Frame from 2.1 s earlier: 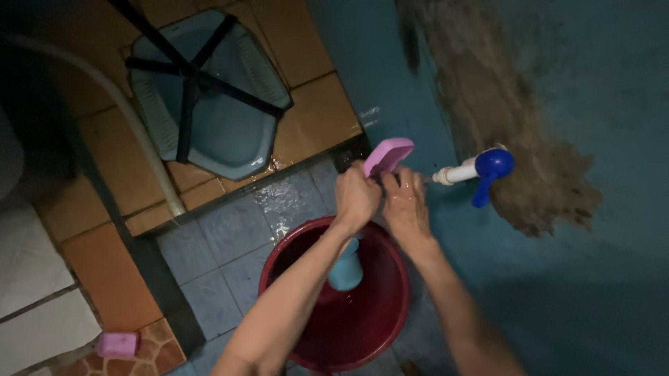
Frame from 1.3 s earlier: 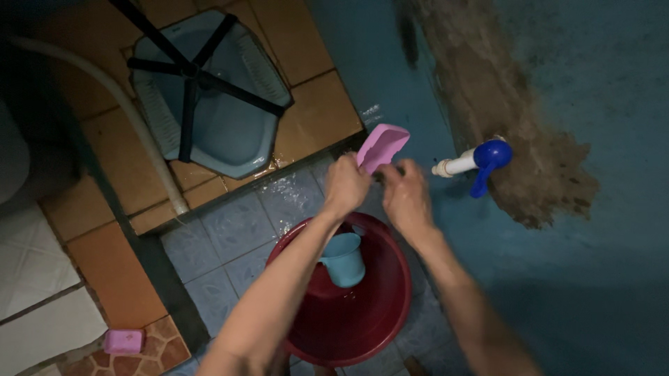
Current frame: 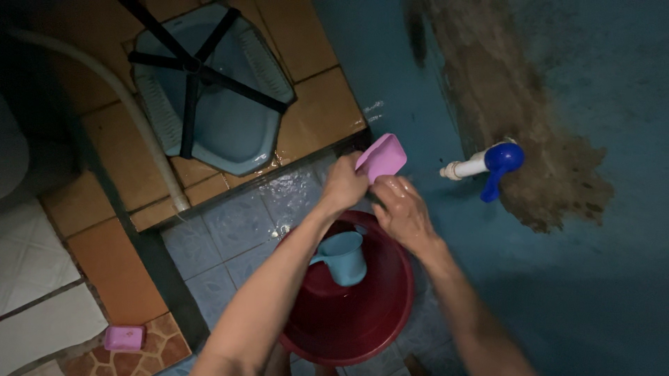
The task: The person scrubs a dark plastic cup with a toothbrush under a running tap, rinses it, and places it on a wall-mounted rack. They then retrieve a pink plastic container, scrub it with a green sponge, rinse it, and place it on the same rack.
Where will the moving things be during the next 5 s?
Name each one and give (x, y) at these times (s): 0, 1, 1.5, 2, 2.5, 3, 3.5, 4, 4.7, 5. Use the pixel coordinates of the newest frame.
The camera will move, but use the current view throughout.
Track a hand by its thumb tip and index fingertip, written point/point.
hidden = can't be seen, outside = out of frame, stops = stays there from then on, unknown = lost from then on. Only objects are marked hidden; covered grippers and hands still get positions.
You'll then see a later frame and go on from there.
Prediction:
pink plastic container: (382, 159) (385, 162) (387, 169) (381, 161) (406, 158) (394, 162) (400, 151) (414, 150) (405, 173) (400, 176)
green sponge: hidden (399, 186) (409, 178) (389, 206) (408, 206) (415, 181) (416, 174) (425, 165) (425, 173) (422, 171)
left hand: (365, 170)/(370, 158) (367, 180)/(373, 151) (371, 181)/(375, 163) (368, 157)/(367, 151) (402, 159)/(392, 139) (411, 150)/(407, 126) (417, 136)/(421, 120) (413, 122)/(425, 120) (416, 131)/(420, 144) (421, 136)/(418, 155)
right hand: (375, 205)/(374, 189) (392, 177)/(393, 165) (401, 168)/(407, 158) (390, 179)/(390, 181) (416, 172)/(411, 177) (403, 187)/(401, 176) (406, 175)/(410, 169) (408, 171)/(417, 163) (413, 174)/(422, 168) (412, 172)/(420, 169)

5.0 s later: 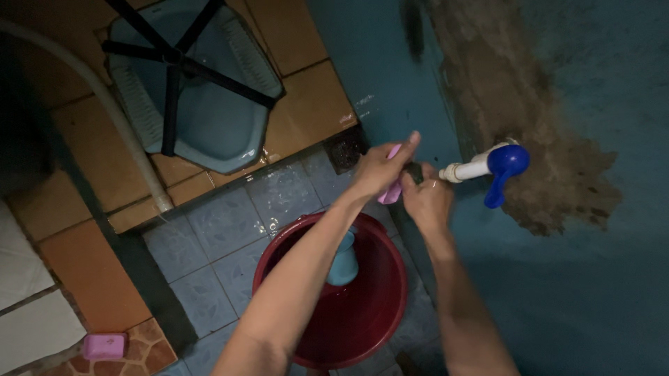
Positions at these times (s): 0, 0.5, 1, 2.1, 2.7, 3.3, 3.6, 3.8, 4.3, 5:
pink plastic container: (392, 178) (395, 178) (386, 176) (384, 178) (387, 193) (376, 197) (380, 196) (383, 194) (385, 188) (388, 180)
green sponge: (413, 173) (428, 166) (414, 176) (402, 174) (405, 182) (400, 160) (375, 158) (399, 160) (390, 164) (402, 186)
left hand: (415, 139)/(410, 157) (401, 151)/(398, 151) (386, 160)/(385, 152) (398, 152)/(381, 158) (403, 169)/(382, 167) (370, 155)/(392, 168) (349, 153)/(386, 162) (367, 155)/(392, 172) (410, 172)/(402, 180) (365, 154)/(375, 185)
right hand: (404, 174)/(411, 171) (415, 171)/(420, 162) (401, 177)/(402, 166) (400, 184)/(406, 165) (397, 183)/(402, 167) (389, 167)/(390, 152) (365, 177)/(369, 155) (388, 155)/(388, 151) (407, 156)/(397, 160) (419, 158)/(407, 153)

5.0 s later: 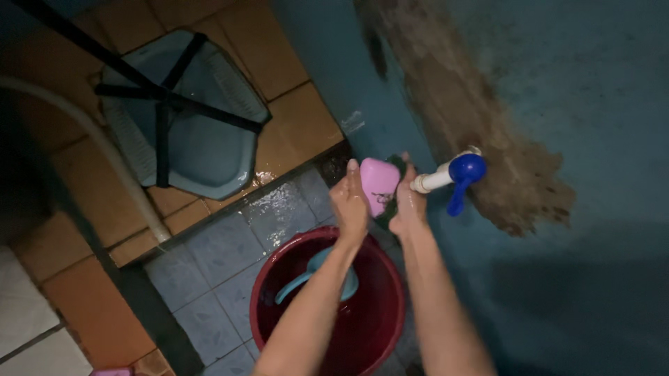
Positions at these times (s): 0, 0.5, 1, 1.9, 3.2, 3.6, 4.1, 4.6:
pink plastic container: (378, 186) (370, 183) (375, 192) (366, 160) (352, 189) (359, 194) (365, 185) (372, 176)
green sponge: (393, 190) (383, 182) (381, 184) (375, 188) (424, 200) (377, 191) (374, 186) (368, 206)
left hand: (352, 164)/(366, 192) (351, 150)/(360, 167) (362, 163)/(366, 174) (347, 167)/(364, 173) (328, 178)/(362, 170) (337, 181)/(365, 175) (352, 179)/(375, 183) (357, 166)/(377, 170)
right hand: (405, 161)/(394, 157) (387, 159)/(377, 167) (393, 156)/(390, 163) (381, 169)/(376, 165) (441, 182)/(428, 177) (372, 195)/(382, 180) (368, 192)/(373, 178) (373, 211)/(367, 188)

